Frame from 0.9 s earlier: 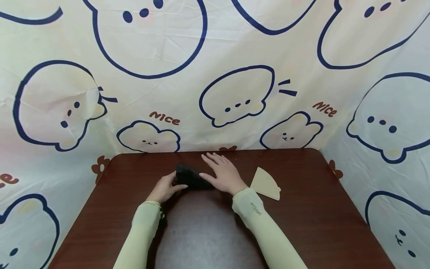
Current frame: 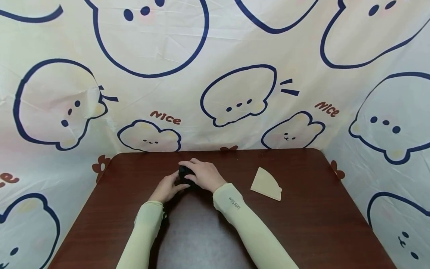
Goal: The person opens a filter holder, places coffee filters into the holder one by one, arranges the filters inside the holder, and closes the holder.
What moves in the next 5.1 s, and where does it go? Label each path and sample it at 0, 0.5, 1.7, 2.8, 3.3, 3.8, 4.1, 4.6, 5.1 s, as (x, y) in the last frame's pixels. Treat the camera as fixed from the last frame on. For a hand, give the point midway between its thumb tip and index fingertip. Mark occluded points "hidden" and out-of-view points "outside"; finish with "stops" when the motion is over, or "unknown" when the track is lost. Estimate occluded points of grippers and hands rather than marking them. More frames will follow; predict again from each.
right hand: (177, 170) (185, 166) (221, 161) (231, 164) (257, 162) (260, 176) stops

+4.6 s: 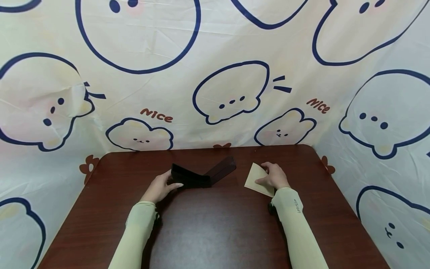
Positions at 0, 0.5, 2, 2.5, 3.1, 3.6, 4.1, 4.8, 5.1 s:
beige paper coffee filter: (258, 180) (258, 180) (258, 179) (257, 172) (254, 158) (244, 150) (224, 147) (201, 152) (196, 156)
right hand: (255, 173) (254, 173) (256, 170) (258, 165) (256, 152) (247, 143) (225, 140) (201, 147) (194, 153)

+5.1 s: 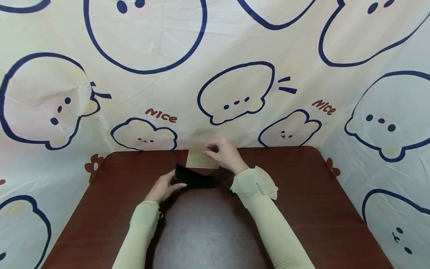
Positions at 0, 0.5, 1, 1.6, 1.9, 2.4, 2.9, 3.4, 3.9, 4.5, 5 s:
beige paper coffee filter: (201, 157) (197, 163) (195, 168) (192, 170) (190, 170) (189, 170) (188, 171) (187, 170) (193, 173) stops
right hand: (199, 153) (192, 157) (190, 163) (188, 167) (188, 169) (187, 170) (185, 170) (185, 169) (188, 161) (220, 146) (248, 144)

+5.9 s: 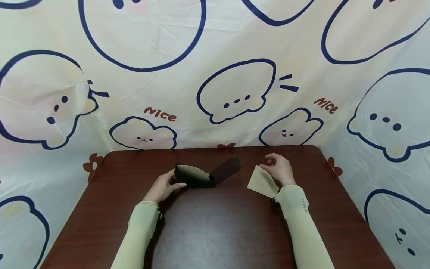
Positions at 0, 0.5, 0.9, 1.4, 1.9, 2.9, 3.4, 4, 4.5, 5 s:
beige paper coffee filter: (262, 183) (261, 182) (262, 182) (261, 181) (263, 180) (264, 168) (263, 163) (258, 153) (251, 148) (241, 146)
right hand: (259, 162) (259, 171) (259, 172) (257, 174) (258, 172) (261, 162) (261, 157) (258, 148) (252, 143) (239, 142)

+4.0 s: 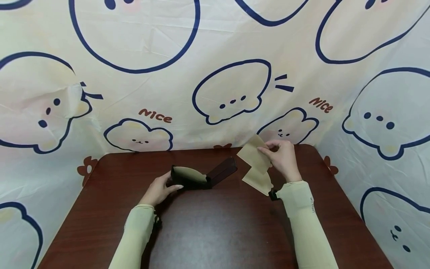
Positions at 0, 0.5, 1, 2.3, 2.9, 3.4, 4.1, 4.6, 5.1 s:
beige paper coffee filter: (254, 155) (247, 150) (236, 149) (212, 154) (198, 162) (193, 165) (189, 168) (188, 170) (186, 171)
right hand: (255, 148) (248, 144) (235, 143) (211, 148) (197, 155) (190, 158) (185, 161) (184, 166) (183, 170)

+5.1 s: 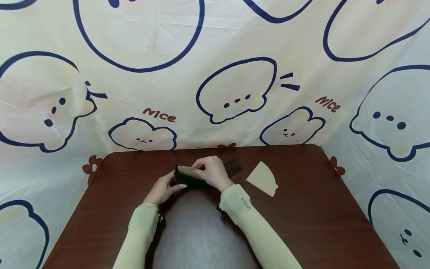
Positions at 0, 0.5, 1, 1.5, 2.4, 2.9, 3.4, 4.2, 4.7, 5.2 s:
right hand: (187, 170) (186, 172) (186, 174) (185, 174) (189, 168) (199, 157) (231, 142) (259, 158) (255, 169) (255, 170)

